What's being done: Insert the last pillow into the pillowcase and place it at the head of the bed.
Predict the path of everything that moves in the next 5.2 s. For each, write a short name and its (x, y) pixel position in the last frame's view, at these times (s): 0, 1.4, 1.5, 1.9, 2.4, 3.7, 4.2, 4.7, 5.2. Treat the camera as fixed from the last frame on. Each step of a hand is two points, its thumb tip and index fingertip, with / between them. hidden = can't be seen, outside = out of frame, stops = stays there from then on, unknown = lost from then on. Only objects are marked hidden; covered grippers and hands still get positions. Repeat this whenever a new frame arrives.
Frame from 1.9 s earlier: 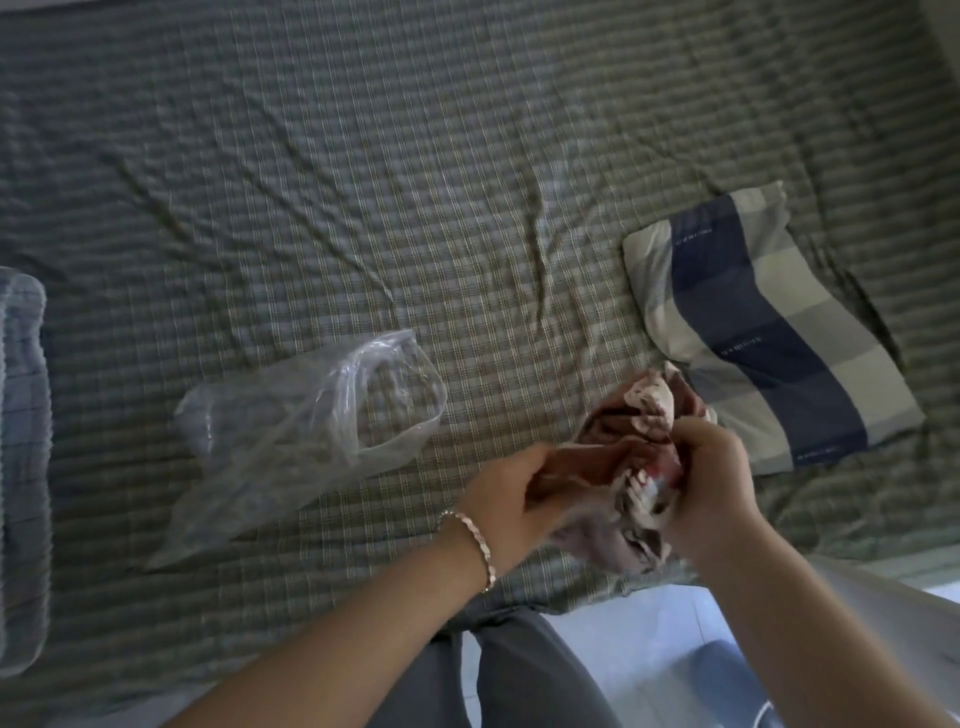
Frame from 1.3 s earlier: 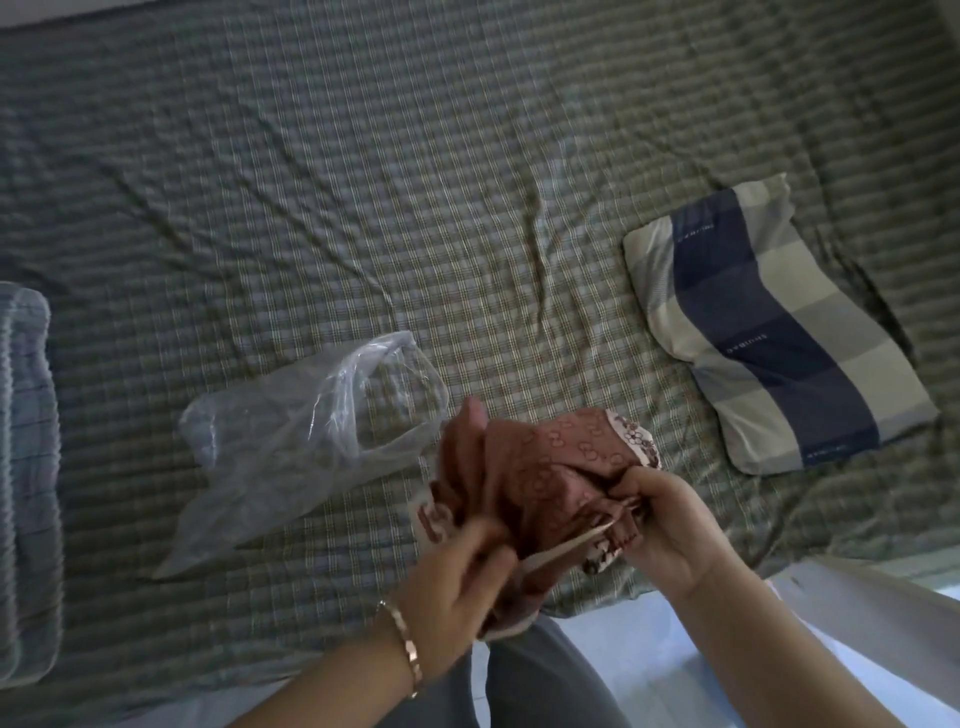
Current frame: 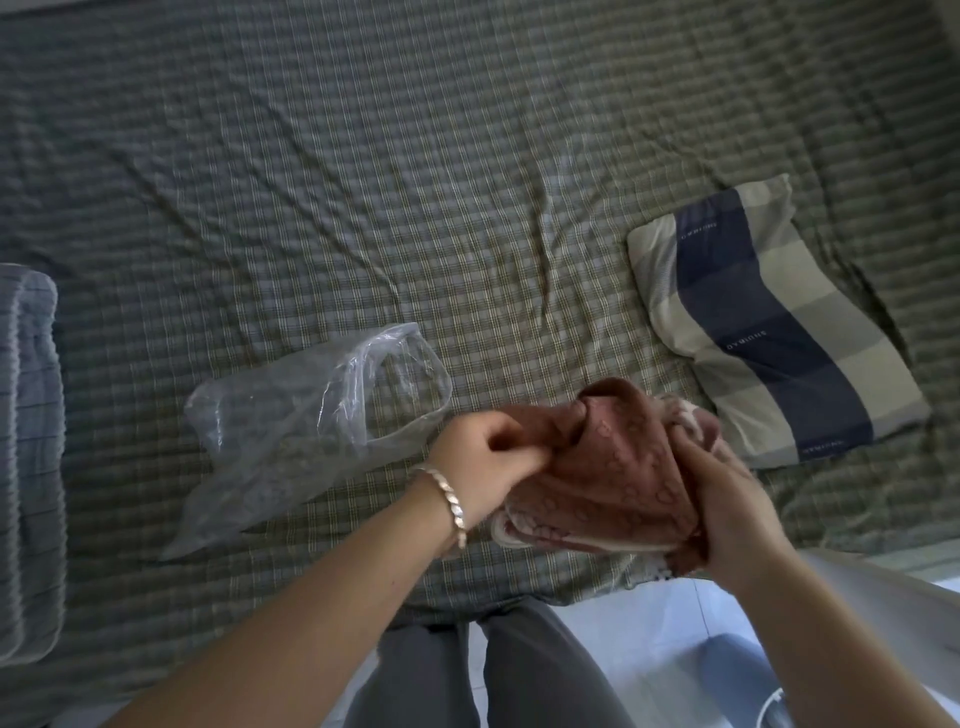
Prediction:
reddish-pink floral pillowcase: (607, 477) (581, 403) (602, 373) (604, 375) (565, 370) stops
navy and cream checked pillow: (768, 333) (768, 333) (768, 333) (768, 333) (765, 330) (673, 406) (761, 347) (679, 393) (658, 444)
left hand: (548, 441)/(540, 450) (454, 356)/(500, 314) (452, 339)/(461, 306) (457, 450)/(441, 423) (631, 388)/(639, 393) (689, 313)/(684, 295) (748, 336)/(724, 353) (679, 437)/(671, 446) (634, 416)/(633, 405)
right hand: (668, 427)/(662, 424) (707, 413)/(707, 399) (766, 382)/(765, 370) (740, 395)/(723, 376) (711, 375)/(781, 334) (722, 484)/(724, 501) (788, 367)/(797, 387) (661, 427)/(681, 423) (735, 502)/(743, 514)

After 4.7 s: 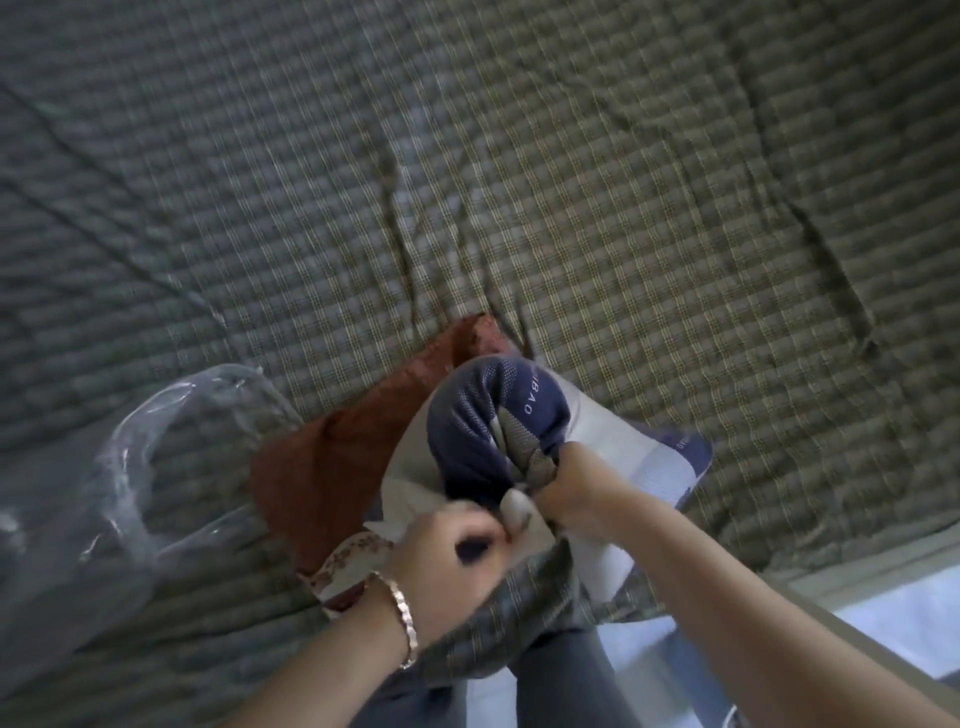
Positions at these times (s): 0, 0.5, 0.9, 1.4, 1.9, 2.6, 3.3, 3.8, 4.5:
reddish-pink floral pillowcase: (353, 458) (353, 458) (353, 458) (353, 458) (353, 458) (400, 466) (382, 453) (367, 435) (370, 450)
navy and cream checked pillow: (525, 458) (536, 500) (537, 500) (545, 461) (527, 473) (607, 562) (379, 684) (446, 588) (506, 558)
left hand: (517, 535)/(516, 540) (497, 472)/(494, 458) (456, 500)/(388, 505) (517, 529)/(525, 540) (474, 540)/(492, 535) (411, 568)/(418, 525) (288, 421)/(285, 474) (273, 550)/(273, 497) (373, 573)/(340, 484)
right hand: (520, 494)/(541, 491) (644, 555)/(659, 562) (622, 533)/(629, 544) (507, 426)/(573, 488) (537, 490)/(583, 477) (646, 615)/(653, 591) outside/(414, 652) (478, 557)/(456, 519) (503, 535)/(482, 512)

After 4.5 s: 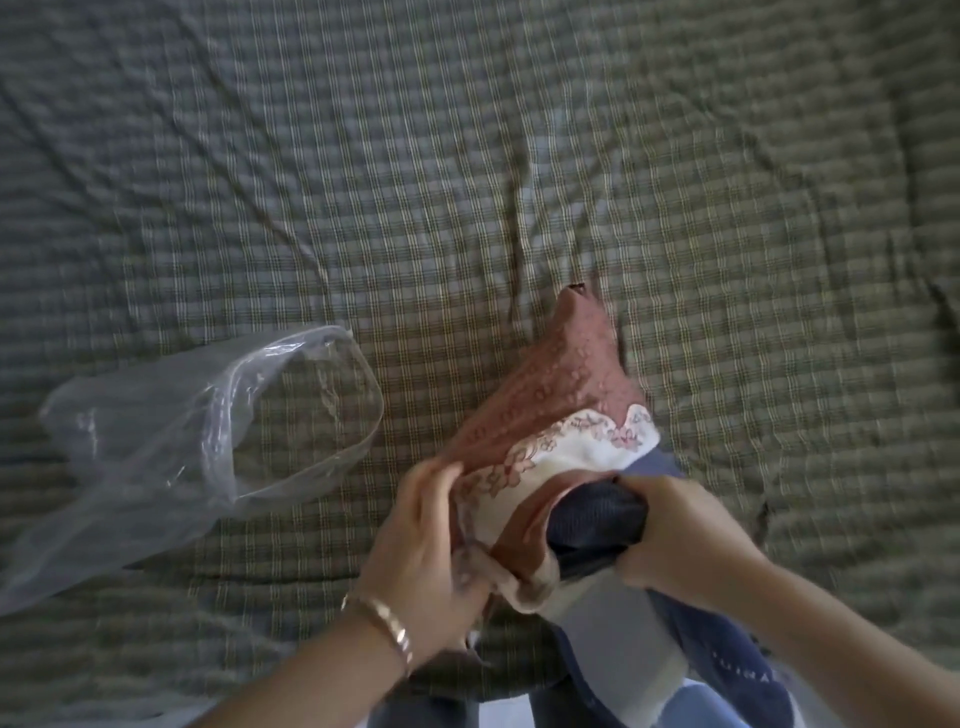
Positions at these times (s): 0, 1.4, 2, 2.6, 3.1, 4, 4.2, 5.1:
reddish-pink floral pillowcase: (543, 435) (493, 540) (491, 557) (539, 487) (519, 465) (615, 335) (619, 351) (600, 357)
navy and cream checked pillow: (630, 578) (628, 569) (690, 538) (677, 555) (697, 562) (656, 522) (662, 537) (642, 547)
left hand: (486, 556)/(465, 459) (552, 388)/(536, 383) (518, 413)/(507, 417) (470, 440)/(479, 434) (415, 514)/(433, 509) (437, 334)/(439, 305) (456, 355)/(473, 337) (380, 402)/(387, 371)
right hand: (621, 553)/(601, 524) (621, 618)/(594, 568) (610, 603)/(617, 634) (675, 557)/(656, 530) (694, 537)/(700, 492) (724, 523)/(725, 475) (744, 531)/(734, 485) (753, 531)/(725, 490)

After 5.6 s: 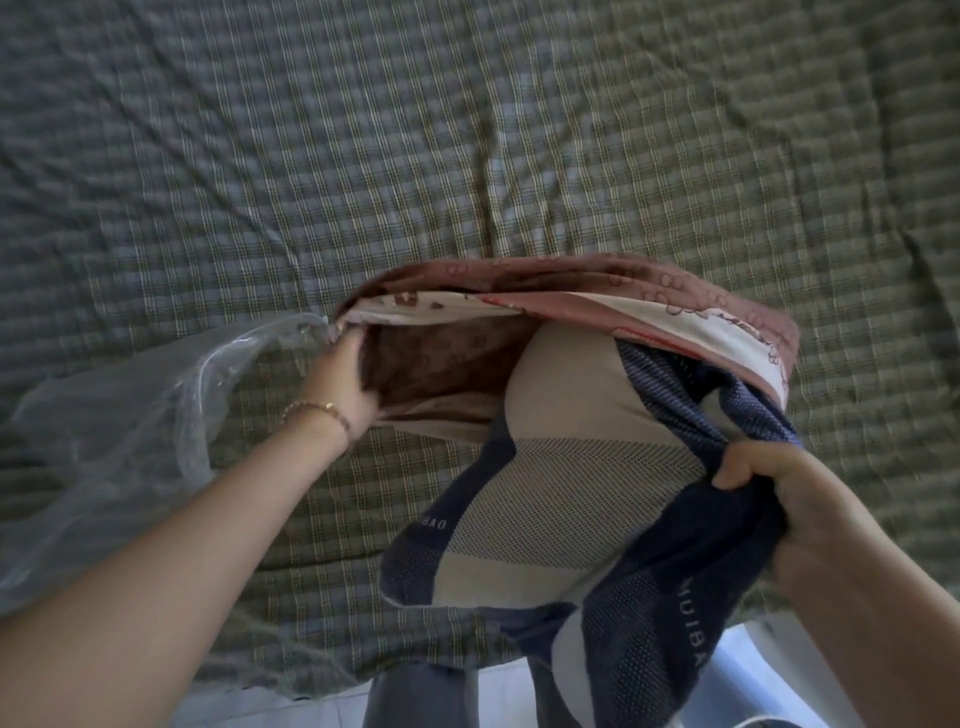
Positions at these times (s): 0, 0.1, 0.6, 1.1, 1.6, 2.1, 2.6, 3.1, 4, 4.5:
reddish-pink floral pillowcase: (555, 312) (554, 313) (507, 367) (503, 360) (408, 382) (415, 385) (455, 368) (453, 366) (424, 378) (436, 372)
navy and cream checked pillow: (561, 499) (554, 496) (523, 484) (519, 444) (524, 415) (518, 404) (479, 404) (476, 400) (427, 431) (443, 442)
left hand: (385, 378)/(380, 331) (358, 418)/(364, 386) (409, 502)/(405, 471) (362, 446)/(373, 432) (343, 375)/(351, 357) (346, 414)/(354, 350) (330, 399)/(327, 340) (319, 382)/(314, 325) (289, 363)/(273, 323) (228, 404)/(221, 400)

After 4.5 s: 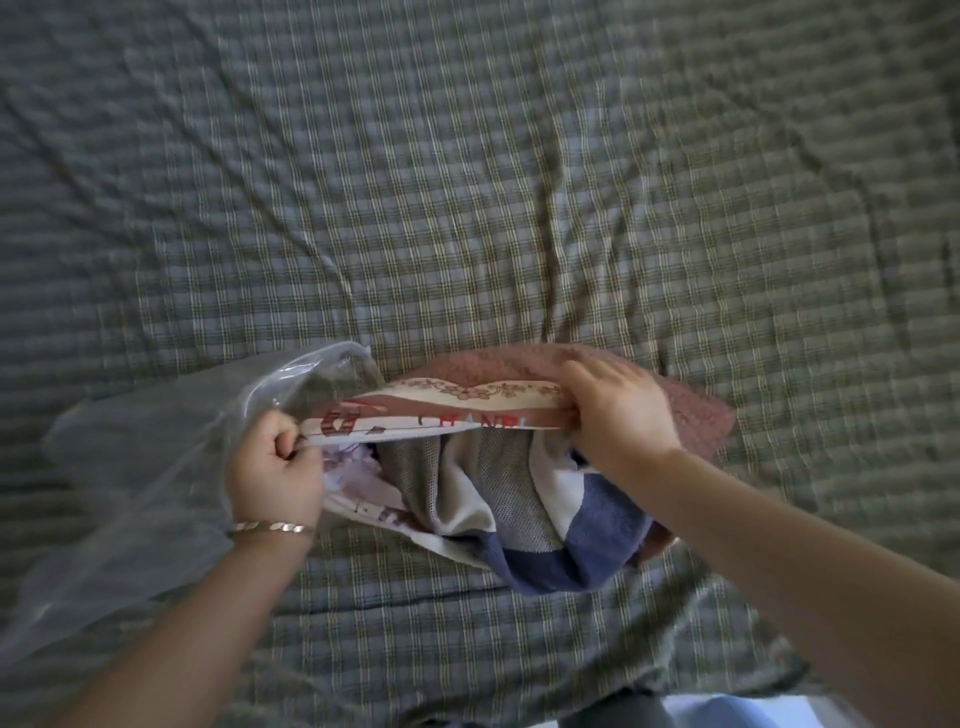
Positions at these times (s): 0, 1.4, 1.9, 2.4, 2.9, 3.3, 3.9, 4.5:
reddish-pink floral pillowcase: (518, 420) (525, 602) (564, 601) (582, 582) (576, 572) (497, 604) (460, 649) (509, 619)
navy and cream checked pillow: (525, 498) (533, 617) (573, 618) (588, 593) (577, 590) (510, 616) (456, 654) (509, 623)
left hand: (293, 445)/(294, 446) (621, 533)/(559, 469) (720, 523)/(719, 550) (588, 586)/(595, 565) (400, 634)/(362, 576) (309, 658)/(288, 667) (347, 671)/(327, 653) (402, 612)/(392, 606)
right hand: (563, 430)/(566, 401) (720, 536)/(733, 546) (730, 533)/(743, 529) (785, 473)/(796, 491) (406, 628)/(434, 571) (382, 627)/(387, 610) (297, 626)/(309, 639) (365, 618)/(383, 629)

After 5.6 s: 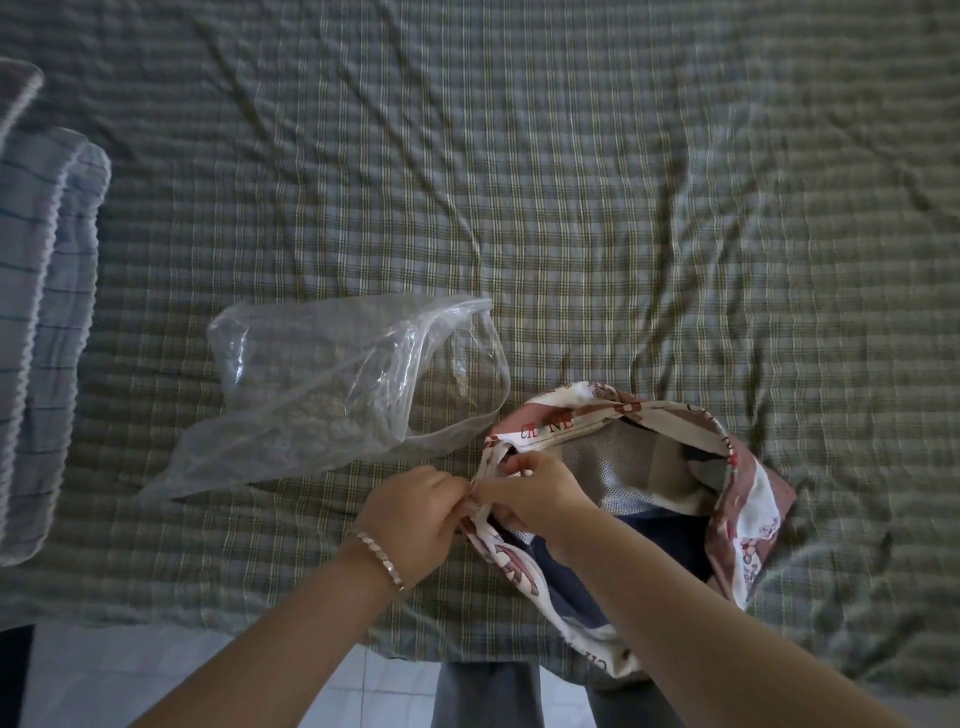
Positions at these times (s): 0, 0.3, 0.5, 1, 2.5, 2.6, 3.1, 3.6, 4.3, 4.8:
reddish-pink floral pillowcase: (622, 518) (620, 510) (626, 512) (604, 517) (651, 476) (669, 475) (623, 461) (609, 461) (631, 477) (632, 474)
left hand: (472, 497)/(464, 514) (457, 497)/(453, 510) (481, 512)/(473, 501) (405, 521)/(398, 530) (497, 444)/(495, 450) (511, 426)/(510, 442) (707, 549)/(699, 479) (679, 517)/(682, 471) (658, 516)/(673, 485) (689, 496)/(681, 487)
right hand: (470, 491)/(491, 477) (452, 505)/(459, 505) (457, 508)/(481, 489) (501, 525)/(511, 527) (831, 526)/(871, 522) (852, 528)/(905, 526) (784, 526)/(814, 506) (764, 554)/(733, 493) (830, 542)/(839, 479) (764, 544)/(765, 531)

